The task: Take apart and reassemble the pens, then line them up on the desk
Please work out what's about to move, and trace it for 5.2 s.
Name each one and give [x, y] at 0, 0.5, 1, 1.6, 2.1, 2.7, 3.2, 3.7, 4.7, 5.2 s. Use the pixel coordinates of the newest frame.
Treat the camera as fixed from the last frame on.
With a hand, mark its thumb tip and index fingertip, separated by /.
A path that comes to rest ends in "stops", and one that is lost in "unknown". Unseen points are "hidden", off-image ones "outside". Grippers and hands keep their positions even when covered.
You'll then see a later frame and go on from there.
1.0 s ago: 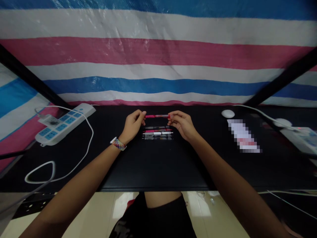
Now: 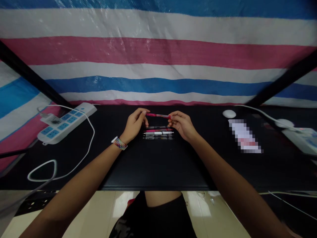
left hand: [147, 112]/[149, 112] [149, 115]/[148, 112] [148, 117]/[148, 109] [147, 112]/[147, 121] [151, 117]/[151, 116] [151, 117]/[152, 116] [153, 119]/[154, 117] [153, 118]/[154, 116] [152, 117]/[152, 114] [152, 117]/[153, 113]
right hand: [169, 117]/[171, 116] [169, 118]/[169, 117] [169, 117]/[169, 116] [168, 117]/[169, 116] [170, 117]/[170, 117] [169, 116]/[169, 114] [171, 115]/[170, 116] [170, 117]/[169, 116] [172, 111]/[164, 109] [174, 111]/[167, 110]

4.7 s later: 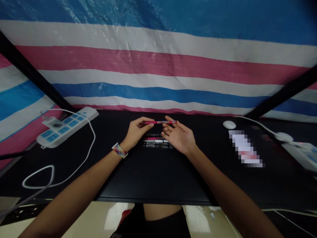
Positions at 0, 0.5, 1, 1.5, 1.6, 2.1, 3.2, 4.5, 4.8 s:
red pen: [160, 122] [161, 122] [161, 123] [161, 122] [161, 123] [161, 122] [160, 132] stops
left hand: [155, 124]/[154, 121] [155, 124]/[155, 120] [155, 126]/[153, 122] [155, 125]/[153, 122] [154, 125]/[153, 122] [154, 126]/[153, 123] [152, 132]/[154, 133] [149, 124]/[153, 128] [148, 124]/[152, 129]
right hand: [175, 119]/[166, 117] [176, 120]/[169, 118] [176, 120]/[171, 119] [176, 119]/[172, 118] [175, 120]/[171, 119] [175, 119]/[170, 118] [170, 132]/[166, 134] [169, 129]/[165, 128] [165, 130]/[162, 131]

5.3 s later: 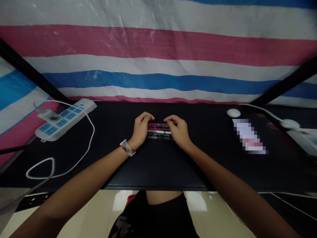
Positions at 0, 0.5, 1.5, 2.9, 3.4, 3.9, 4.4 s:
left hand: [150, 115]/[153, 120] [149, 115]/[153, 118] [150, 115]/[154, 118] [146, 110]/[150, 115] [143, 116]/[139, 107] [144, 115]/[138, 106] [142, 114]/[136, 106]
right hand: [168, 121]/[163, 122] [170, 125]/[165, 122] [172, 118]/[168, 116] [176, 113]/[172, 113] [185, 116]/[185, 109] stops

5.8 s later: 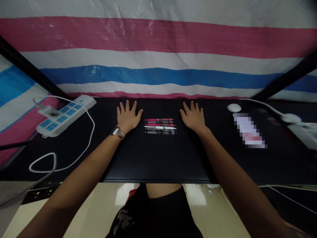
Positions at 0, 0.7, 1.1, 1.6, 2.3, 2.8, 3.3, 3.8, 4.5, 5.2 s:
gray and black pen: [159, 133] [159, 133] [159, 133] [159, 133] [158, 134] [159, 136] [161, 118] [161, 110] stops
left hand: [142, 110]/[135, 101] [142, 110]/[135, 102] [142, 110]/[136, 102] [142, 110]/[135, 102] [141, 110]/[136, 102] [137, 109]/[132, 96] [160, 120]/[162, 115] [154, 110]/[154, 111] [154, 108]/[152, 108] [151, 105]/[149, 107]
right hand: [181, 109]/[184, 102] [181, 110]/[184, 102] [181, 110]/[184, 103] [171, 116]/[166, 119] [157, 134]/[154, 136] [157, 136]/[157, 138] [166, 119]/[165, 120] [173, 109]/[171, 108] stops

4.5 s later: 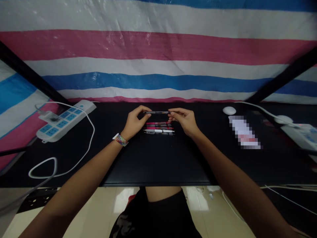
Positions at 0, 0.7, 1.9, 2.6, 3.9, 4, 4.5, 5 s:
gray and black pen: [158, 112] [159, 112] [168, 108] [166, 109] [158, 113] [158, 112] stops
left hand: [152, 113]/[151, 113] [150, 110]/[147, 111] [143, 109]/[143, 105] [146, 109]/[145, 108] [146, 109]/[148, 106] [149, 113]/[147, 103] [148, 109]/[147, 118] [150, 112]/[150, 111]
right hand: [169, 112]/[168, 110] [170, 112]/[169, 110] [177, 108]/[176, 106] [174, 110]/[173, 108] [169, 113]/[168, 111] stops

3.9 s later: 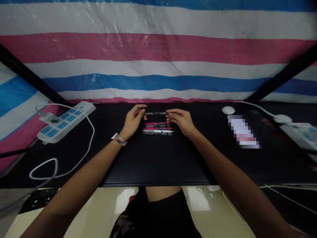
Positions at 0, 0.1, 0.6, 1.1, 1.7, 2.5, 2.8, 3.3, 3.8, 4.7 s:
gray and black pen: [157, 114] [158, 112] [157, 113] [158, 111] [160, 110] [159, 109] [160, 110] [160, 110] [158, 110] [159, 121]
left hand: [145, 109]/[147, 106] [148, 113]/[146, 104] [147, 109]/[146, 118] [149, 112]/[149, 112] [150, 112]/[148, 110] [149, 112]/[148, 109] [149, 111]/[148, 110] [149, 112]/[149, 111] [148, 112]/[147, 110] [149, 121]/[150, 122]
right hand: [167, 113]/[167, 111] [168, 112]/[167, 111] [168, 113]/[167, 111] [169, 112]/[168, 110] [173, 109]/[169, 106] [174, 110]/[169, 106] [177, 109]/[169, 105] [176, 110]/[170, 106] [171, 109]/[167, 107] [168, 120]/[164, 122]

